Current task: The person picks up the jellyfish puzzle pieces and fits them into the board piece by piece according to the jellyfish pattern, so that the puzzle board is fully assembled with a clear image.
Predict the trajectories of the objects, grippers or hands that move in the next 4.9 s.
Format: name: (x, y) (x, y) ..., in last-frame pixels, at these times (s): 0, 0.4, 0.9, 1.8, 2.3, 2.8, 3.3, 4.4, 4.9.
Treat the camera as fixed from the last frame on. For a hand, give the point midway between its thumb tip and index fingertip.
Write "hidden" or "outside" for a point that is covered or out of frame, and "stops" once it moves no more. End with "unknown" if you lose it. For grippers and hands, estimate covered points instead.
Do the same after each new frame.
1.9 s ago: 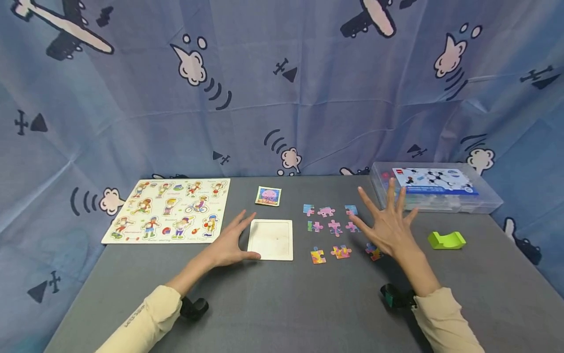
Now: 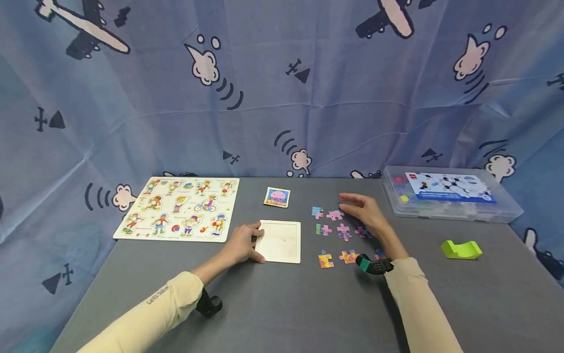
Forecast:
blue and pink corner puzzle piece: (317, 212) (317, 212) (317, 212) (316, 209) (311, 214) (301, 220) (293, 229) (275, 229) (270, 230)
right hand: (350, 201) (341, 204) (329, 210) (330, 209) (325, 211) (316, 217) (308, 224) (290, 225) (283, 226)

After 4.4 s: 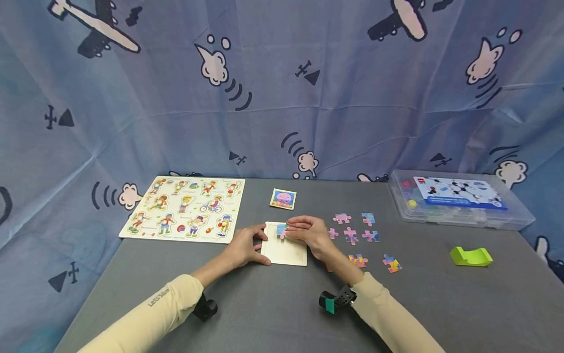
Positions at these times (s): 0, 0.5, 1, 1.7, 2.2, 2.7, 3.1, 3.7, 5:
right hand: (296, 228) (289, 228) (289, 229) (287, 228) (289, 227) (295, 224) (311, 218) (346, 212) (354, 216)

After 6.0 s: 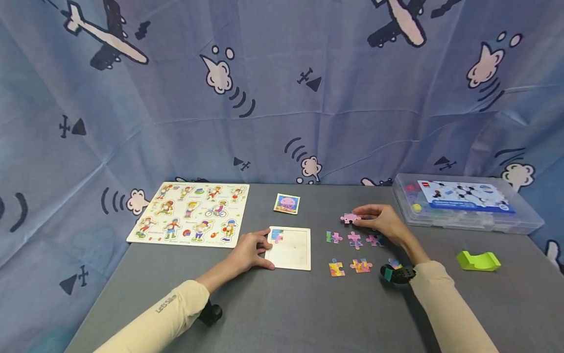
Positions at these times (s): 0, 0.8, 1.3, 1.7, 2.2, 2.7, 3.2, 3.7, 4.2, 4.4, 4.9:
pink edge puzzle piece: (350, 218) (341, 225) (335, 229) (327, 228) (314, 230) (298, 230) (290, 233) stops
right hand: (363, 216) (355, 224) (349, 228) (341, 227) (327, 229) (312, 229) (303, 233) stops

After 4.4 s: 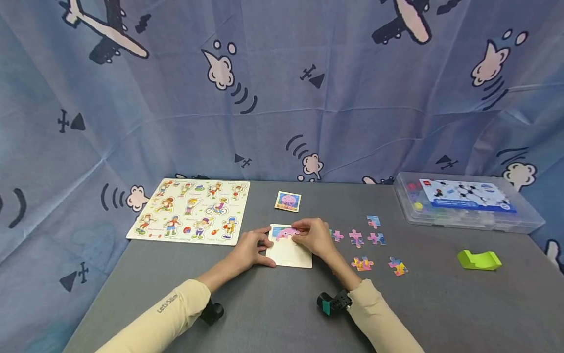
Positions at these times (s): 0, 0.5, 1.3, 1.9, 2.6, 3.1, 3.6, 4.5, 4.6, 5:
right hand: (302, 231) (304, 231) (318, 224) (353, 219) (389, 218) (388, 220) (388, 220) (390, 219) stops

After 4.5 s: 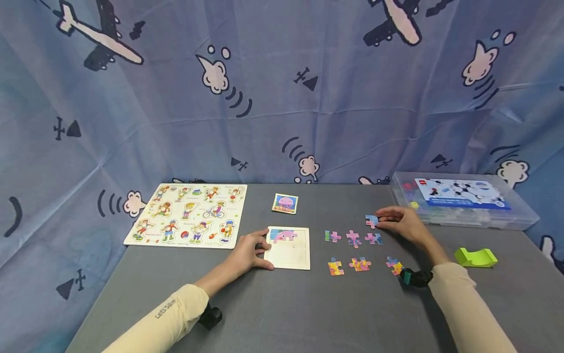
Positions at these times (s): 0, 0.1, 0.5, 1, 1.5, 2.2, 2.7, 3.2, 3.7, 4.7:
blue and pink corner puzzle piece: (372, 221) (373, 221) (374, 222) (374, 224) (369, 224) (363, 220) (353, 219) (344, 218) (334, 218) (316, 221)
right hand: (386, 219) (387, 219) (390, 220) (389, 222) (385, 222) (379, 219) (369, 217) (359, 216) (349, 217) (332, 219)

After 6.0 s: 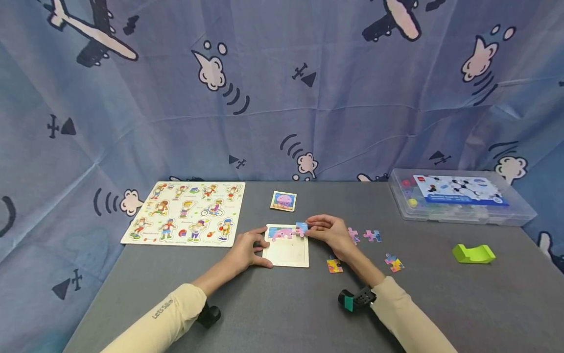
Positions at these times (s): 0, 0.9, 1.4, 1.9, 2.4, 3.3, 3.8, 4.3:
right hand: (316, 226) (311, 231) (313, 231) (309, 230) (309, 231) (342, 222) (348, 229) (342, 234)

